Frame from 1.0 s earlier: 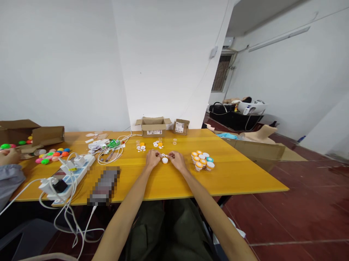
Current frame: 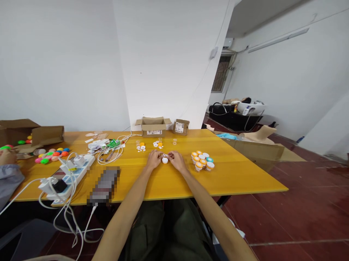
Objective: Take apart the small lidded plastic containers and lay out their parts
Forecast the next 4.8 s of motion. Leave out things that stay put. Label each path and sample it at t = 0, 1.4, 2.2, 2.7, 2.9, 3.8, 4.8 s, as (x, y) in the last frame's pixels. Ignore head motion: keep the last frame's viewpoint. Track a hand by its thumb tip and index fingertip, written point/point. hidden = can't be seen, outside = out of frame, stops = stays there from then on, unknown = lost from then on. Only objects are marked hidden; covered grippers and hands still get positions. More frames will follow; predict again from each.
small white plastic parts: (164, 155) (166, 153) (173, 154) (174, 154) (173, 154) (170, 154) hidden
right hand: (167, 158)/(166, 157) (165, 153)/(165, 153) (173, 153)/(172, 152) (173, 154)/(171, 152) (172, 153)/(169, 152) (171, 156)/(167, 154) (165, 157)/(163, 158)

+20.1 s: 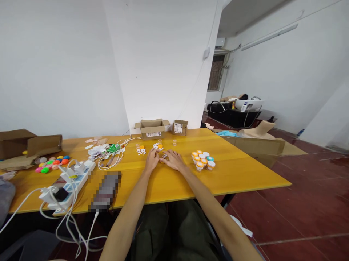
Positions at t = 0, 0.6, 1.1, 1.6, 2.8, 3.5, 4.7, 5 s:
small white plastic parts: (165, 156) hidden hidden (171, 146) hidden (179, 147) (174, 146) (176, 145)
right hand: (160, 159)/(160, 153) (162, 159)/(162, 157) (167, 153)/(170, 151) (170, 146)/(172, 144) unknown

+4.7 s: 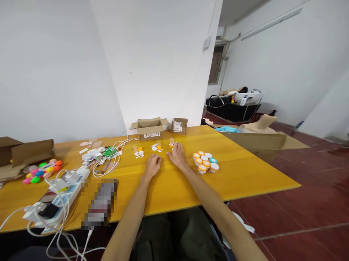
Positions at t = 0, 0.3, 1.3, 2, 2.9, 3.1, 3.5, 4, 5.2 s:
small clear container with orange-rimmed lid: (202, 169) (202, 169) (176, 165) (170, 166) stops
left hand: (158, 161)/(161, 160) (159, 160)/(162, 159) (178, 169)/(176, 168) (173, 171)/(171, 166) stops
right hand: (167, 151)/(172, 142) (170, 163)/(168, 156) (179, 170)/(171, 163) (171, 169)/(171, 165) (169, 167)/(166, 165) (168, 163)/(169, 163) stops

